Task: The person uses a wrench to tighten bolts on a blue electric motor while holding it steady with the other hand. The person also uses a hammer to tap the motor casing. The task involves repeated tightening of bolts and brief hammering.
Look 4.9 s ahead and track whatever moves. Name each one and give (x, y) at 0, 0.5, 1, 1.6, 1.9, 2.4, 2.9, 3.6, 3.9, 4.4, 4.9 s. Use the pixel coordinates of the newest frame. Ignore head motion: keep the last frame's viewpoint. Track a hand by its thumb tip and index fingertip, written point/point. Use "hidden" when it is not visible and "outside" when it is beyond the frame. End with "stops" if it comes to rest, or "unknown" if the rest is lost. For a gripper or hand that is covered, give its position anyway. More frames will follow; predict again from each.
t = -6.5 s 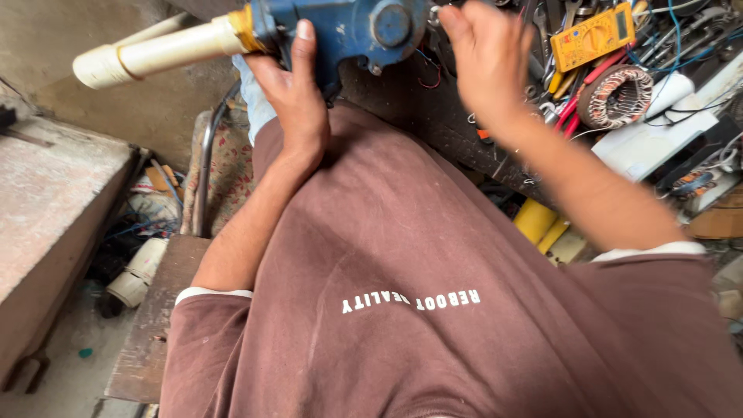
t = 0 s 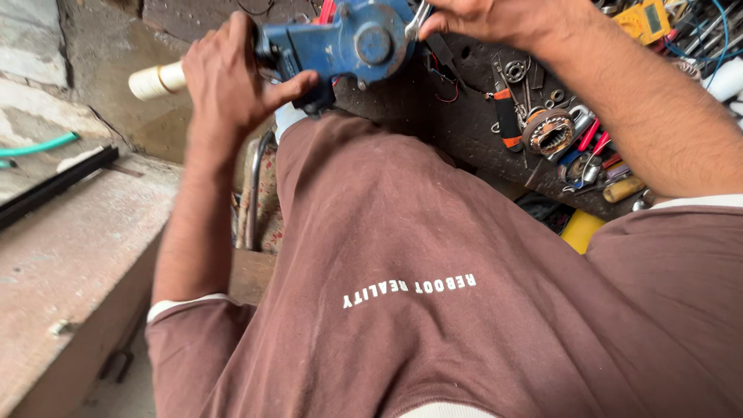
blue electric pump motor with white pipe: (342, 46) (339, 62) (324, 58) (335, 36) (356, 44) (361, 45) (361, 44) (357, 46) (352, 38) (347, 17) (368, 30)
small silver wrench: (420, 16) (433, 71) (384, 82) (441, 46) (437, 28) (449, 26) (449, 30) (452, 37) (416, 69) (433, 68) (457, 16)
left hand: (313, 86)/(248, 43) (304, 110)/(266, 75) (275, 98)/(246, 49) (294, 71)/(259, 28) (317, 79)/(277, 30) (326, 83)/(285, 32) (325, 86)/(286, 29) (319, 84)/(283, 31) (314, 81)/(273, 23) (310, 69)/(269, 16) (329, 71)/(292, 8)
right hand: (423, 39)/(455, 16) (395, 60)/(425, 80) (378, 84)/(376, 107) (431, 38)/(437, 34) (427, 32)/(431, 22) (442, 33)/(448, 23) (437, 44)/(437, 30) (422, 54)/(463, 49) (404, 75)/(407, 88) (423, 72)/(419, 83) (457, 20)/(458, 10)

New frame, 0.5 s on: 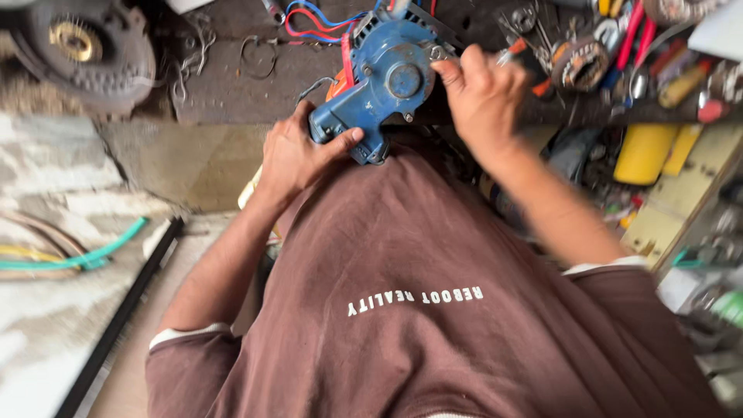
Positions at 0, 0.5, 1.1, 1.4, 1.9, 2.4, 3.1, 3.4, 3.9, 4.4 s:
blue electric pump motor with white pipe: (377, 84) (364, 85) (369, 63) (388, 62) (393, 61) (393, 60) (390, 63) (383, 58) (375, 42) (397, 45)
small silver wrench: (470, 59) (425, 86) (472, 34) (460, 18) (472, 11) (471, 14) (478, 20) (450, 63) (469, 57) outside
left hand: (359, 137)/(316, 118) (333, 136)/(295, 103) (344, 107)/(300, 80) (363, 106)/(315, 76) (373, 107)/(321, 75) (373, 110)/(322, 72) (367, 110)/(320, 74) (362, 109)/(310, 72) (356, 100)/(306, 67) (374, 96)/(323, 52)
right hand: (432, 63)/(464, 71) (421, 91)/(422, 112) (460, 30)/(464, 24) (452, 26)/(452, 14) (468, 20)/(469, 8) (464, 32)/(458, 18) (453, 48)/(492, 27) (441, 73)/(445, 83) (460, 64)/(458, 76) (480, 3)/outside

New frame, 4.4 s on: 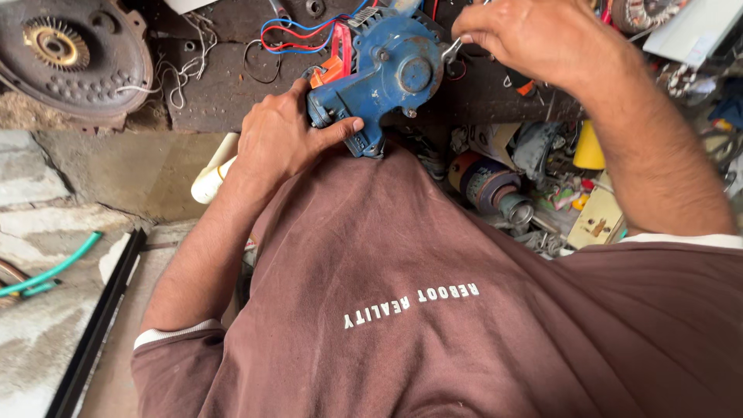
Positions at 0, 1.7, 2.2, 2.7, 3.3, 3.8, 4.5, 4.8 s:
small silver wrench: (464, 37) (461, 17) (459, 13) (462, 14) (461, 13) (461, 13) (475, 18) (466, 70)
left hand: (360, 129)/(303, 78) (371, 126)/(318, 89) (372, 127)/(318, 91) (372, 127)/(317, 89) (372, 125)/(316, 91) (373, 127)/(316, 88) (371, 126)/(318, 89) (359, 125)/(297, 83)
right hand: (465, 42)/(464, 31) (453, 45)/(454, 22) (459, 45)/(451, 18) (457, 49)/(445, 13) (458, 45)/(457, 20) (458, 47)/(455, 18) (465, 52)/(477, 21) (461, 64)/(471, 85)

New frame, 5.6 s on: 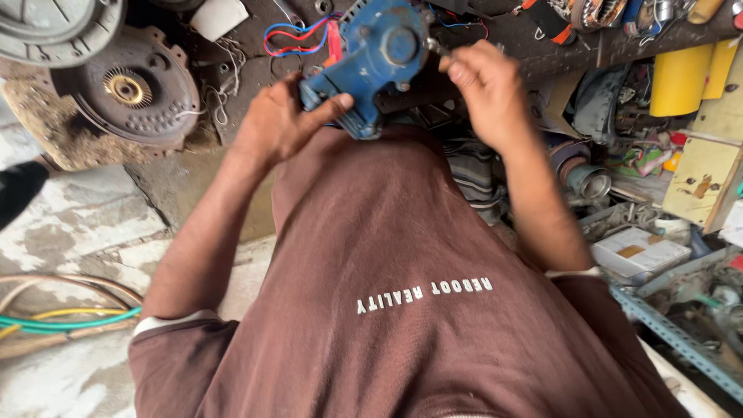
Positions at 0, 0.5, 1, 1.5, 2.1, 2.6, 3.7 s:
blue electric pump motor with white pipe: (369, 60) (400, 46) (405, 43) (407, 44) (405, 52) (402, 50) (370, 44)
small silver wrench: (453, 58) outside outside outside outside outside (448, 24)
left hand: (355, 103)/(309, 84) (383, 90)/(327, 65) (392, 88)/(338, 74) (392, 91)/(336, 71) (390, 96)/(337, 79) (388, 95)/(334, 81) (349, 86)/(295, 59)
right hand: (447, 64)/(446, 67) outside outside (468, 4)/outside (469, 19)/outside (467, 21)/outside (453, 28)/(469, 45)

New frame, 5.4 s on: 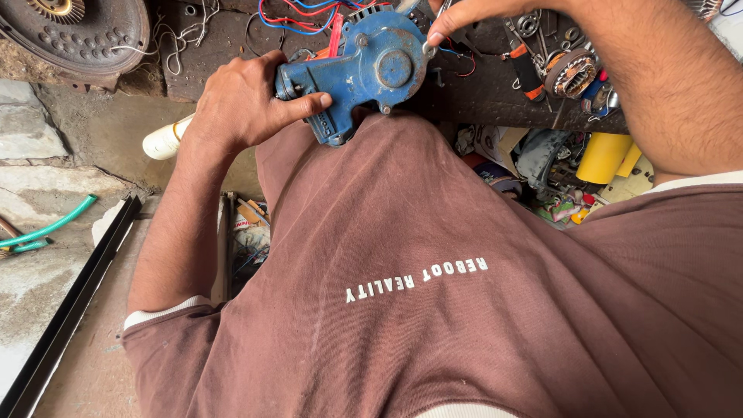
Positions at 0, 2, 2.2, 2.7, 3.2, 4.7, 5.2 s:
blue electric pump motor with white pipe: (360, 70) (358, 74) (359, 80) (346, 56) stops
small silver wrench: hidden (440, 30) (442, 35) (462, 91) (458, 12) (436, 19) (440, 22)
left hand: (329, 107)/(283, 71) (325, 109)/(281, 73) (326, 112)/(280, 76) (315, 98)/(269, 62) (314, 90)/(269, 73) (317, 95)/(266, 61) (318, 98)/(266, 55)

